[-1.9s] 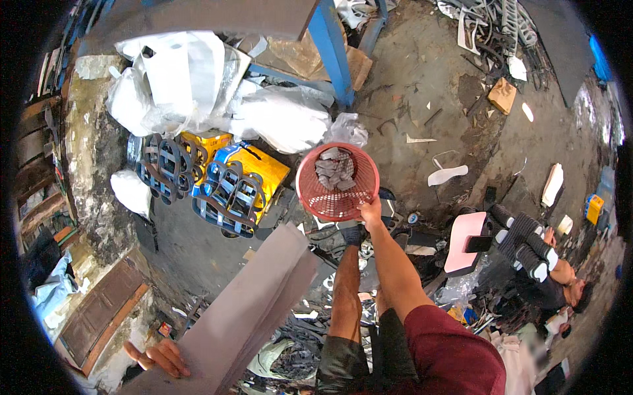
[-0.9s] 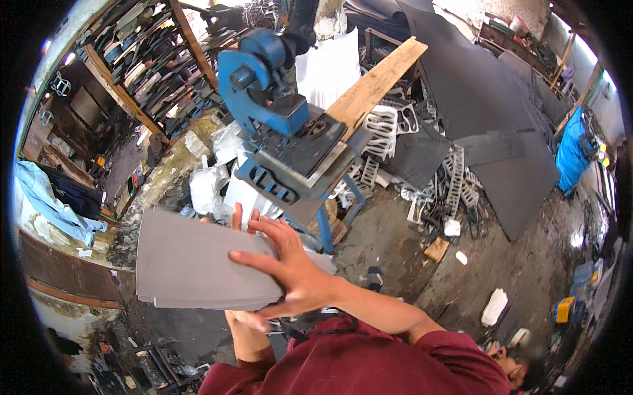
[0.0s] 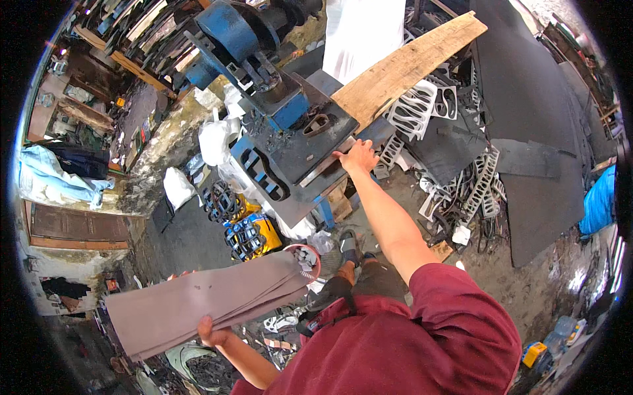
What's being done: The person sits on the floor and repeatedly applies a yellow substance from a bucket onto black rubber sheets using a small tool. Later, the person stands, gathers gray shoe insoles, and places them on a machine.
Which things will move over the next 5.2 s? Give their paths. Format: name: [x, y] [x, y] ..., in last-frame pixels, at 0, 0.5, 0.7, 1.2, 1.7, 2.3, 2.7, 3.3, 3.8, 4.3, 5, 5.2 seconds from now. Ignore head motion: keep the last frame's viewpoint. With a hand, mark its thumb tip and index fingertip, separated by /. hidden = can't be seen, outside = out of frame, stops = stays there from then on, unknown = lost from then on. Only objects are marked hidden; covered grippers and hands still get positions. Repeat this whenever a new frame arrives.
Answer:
stack of gray foam strips: [210, 301] [227, 279] [241, 284] [248, 286] [243, 308] [230, 307] [215, 284] [232, 287] [248, 307] [221, 254] [186, 234] [202, 210]
worn white cutting board: [326, 162] [323, 169] [316, 173] [298, 181] [311, 174] [331, 176] [388, 201] [351, 169] [337, 171] [333, 162] [324, 168] [319, 171]
left hand: [203, 317]/[168, 282] [220, 292]/[206, 272] [233, 299]/[219, 281] [241, 291]/[226, 281] [240, 325]/[226, 309] [238, 316]/[218, 303] [226, 292]/[210, 278] [238, 298]/[217, 283] [253, 312]/[216, 299] [263, 263]/[211, 228] [207, 273]/[188, 185] [225, 240]/[203, 189]
right hand: [334, 155]/[360, 144] [328, 162]/[351, 148] [321, 169]/[344, 152] [306, 182]/[329, 162] [296, 198]/[295, 180] [348, 181]/[362, 179] [410, 228]/[413, 209] [354, 181]/[340, 171] [342, 177]/[333, 166] [335, 167]/[332, 160] [258, 210]/[230, 158] [236, 235]/[227, 170]

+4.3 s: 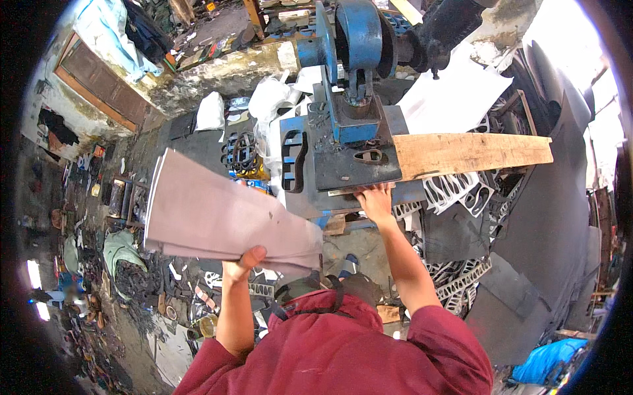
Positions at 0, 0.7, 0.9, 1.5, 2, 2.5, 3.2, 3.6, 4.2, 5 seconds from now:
stack of gray foam strips: [229, 217] [215, 189] [241, 175] [200, 212] [238, 192] [243, 191] [275, 211] [196, 221] [310, 224] [186, 154]
worn white cutting board: [358, 189] [352, 195] [349, 197] [331, 215] [331, 215] [331, 215] [331, 215] [331, 215] hidden hidden
left hand: [263, 250]/[232, 187] [215, 236]/[243, 145] [244, 212]/[250, 153] [142, 219]/[168, 125] [189, 251]/[247, 135] [235, 252]/[269, 142] [278, 259]/[287, 159] [209, 227]/[198, 150] [293, 267]/[274, 146] [135, 160]/[194, 80]
right hand: [358, 195]/[359, 187] [290, 210]/[299, 155] [260, 220]/[290, 163] [514, 240]/[517, 213] [300, 206]/[299, 180] [283, 219]/[277, 188] [286, 229]/[292, 193] [407, 265]/[418, 213] [341, 240]/[327, 202] [358, 229]/[371, 171]

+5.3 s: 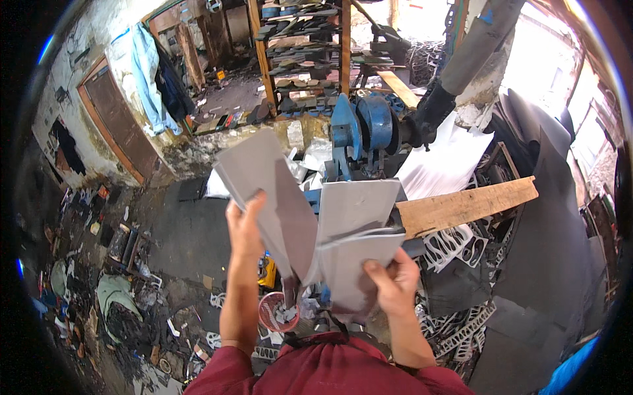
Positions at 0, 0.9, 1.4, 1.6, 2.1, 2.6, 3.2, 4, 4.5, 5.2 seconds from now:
stack of gray foam strips: [312, 227] [376, 231] [410, 228] [389, 229] [369, 219] [376, 219] [372, 221] [373, 226] [371, 225] [387, 232]
left hand: [254, 193]/[257, 182] [364, 210]/[372, 199] [390, 239]/[380, 194] [373, 259]/[392, 206] [354, 248]/[383, 181] [382, 272]/[386, 194] [374, 266]/[380, 204] [359, 270]/[359, 205] [363, 269]/[371, 207] [393, 289]/[388, 196]
right hand: [365, 263]/[370, 248] [425, 248]/[430, 233] [427, 234]/[454, 197] [412, 229]/[434, 203] [399, 281]/[418, 223] [369, 283]/[399, 228] [367, 281]/[403, 227] [375, 285]/[404, 226] [385, 287]/[413, 231] [373, 284]/[412, 225]

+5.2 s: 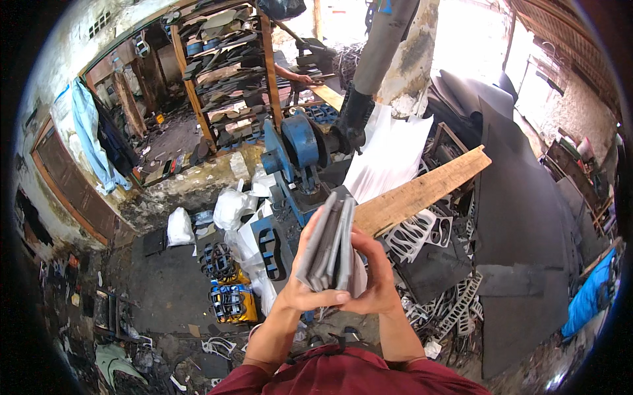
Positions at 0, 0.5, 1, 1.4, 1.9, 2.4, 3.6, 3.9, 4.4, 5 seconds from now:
stack of gray foam strips: [328, 247] [326, 240] [326, 237] [325, 240] [316, 238] [325, 240] [409, 266] [371, 230] [364, 236] [358, 203]
left hand: [347, 298]/[323, 213] [337, 286]/[313, 208] [342, 279]/[313, 203] [326, 284]/[317, 204] [326, 283]/[313, 214] [337, 288]/[316, 210] [234, 253]/[234, 201] [350, 279]/[327, 199] [375, 277]/[352, 194] [340, 186]/[336, 175]
right hand: [332, 297]/[349, 235] [344, 296]/[355, 228] [334, 292]/[354, 226] [345, 294]/[358, 229] [335, 292]/[348, 230] [334, 297]/[350, 233] [409, 268]/[431, 233] [368, 280]/[401, 215] [348, 290]/[377, 218] [395, 257]/[426, 225]

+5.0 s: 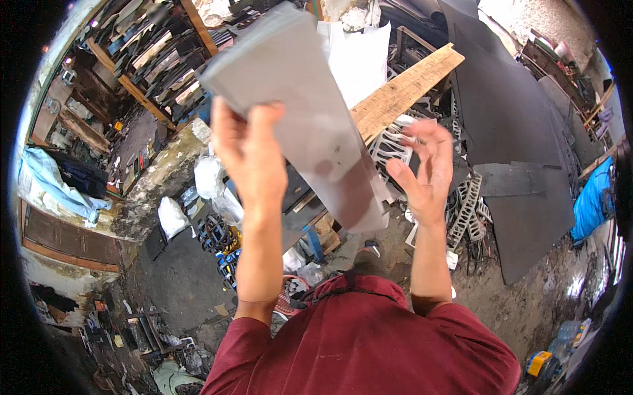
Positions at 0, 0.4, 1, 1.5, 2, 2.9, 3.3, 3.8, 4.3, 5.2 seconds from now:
stack of gray foam strips: [302, 118] [324, 73] [344, 44] [364, 21] [394, 82] [392, 106] [388, 107] [388, 144] [346, 161] [346, 166]
small oval metal cutting die: [304, 166] [304, 166] [304, 166] [304, 166] [304, 166] [304, 166] [304, 166] [304, 166] [304, 166] [320, 222]
left hand: [271, 105]/[262, 94] [251, 53]/[240, 47] [283, 26]/[270, 16] [329, 24]/[323, 14] [361, 113]/[345, 93] [352, 141]/[343, 131] [358, 138]/[344, 131] [363, 199]/[348, 201] [305, 232]/[292, 237] [314, 235]/[309, 233]
right hand: [373, 175]/[403, 127] [390, 185]/[397, 172] [409, 95]/[400, 98] [414, 63]/[407, 38] [406, 78]/[395, 72] [405, 103]/[400, 96] [406, 103]/[401, 95] [410, 117]/[398, 111] [332, 133]/[318, 123] [325, 230]/[327, 221]

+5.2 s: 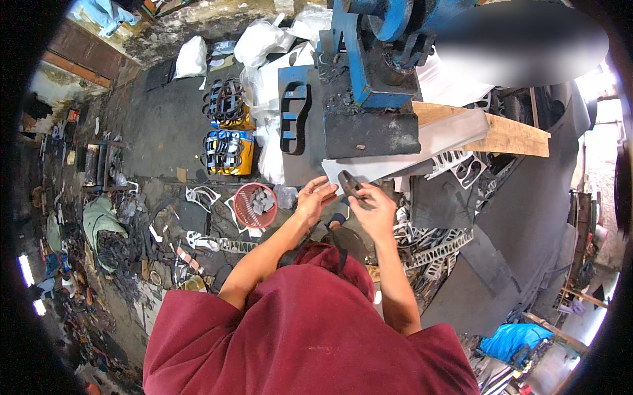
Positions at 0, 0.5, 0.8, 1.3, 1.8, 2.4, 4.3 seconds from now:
stack of gray foam strips: [410, 150] [414, 152] [412, 153] [417, 151] [415, 151] [418, 145] [422, 124]
small oval metal cutting die: [353, 188] [342, 175] [339, 174] [338, 172] [337, 170] [340, 167] hidden
long metal press lever: outside outside outside outside outside hidden [495, 211]
left hand: [332, 186]/[326, 177] [332, 186]/[326, 178] [336, 200]/[312, 157] [342, 192]/[314, 139] [327, 177]/[323, 171] [328, 172]/[325, 166] [307, 156]/[311, 144]
right hand: [352, 197]/[359, 190] [349, 187]/[372, 182] [341, 181]/[365, 178] [344, 179]/[362, 179] [346, 178]/[362, 177] [343, 183]/[354, 165] [475, 311]/[481, 331]

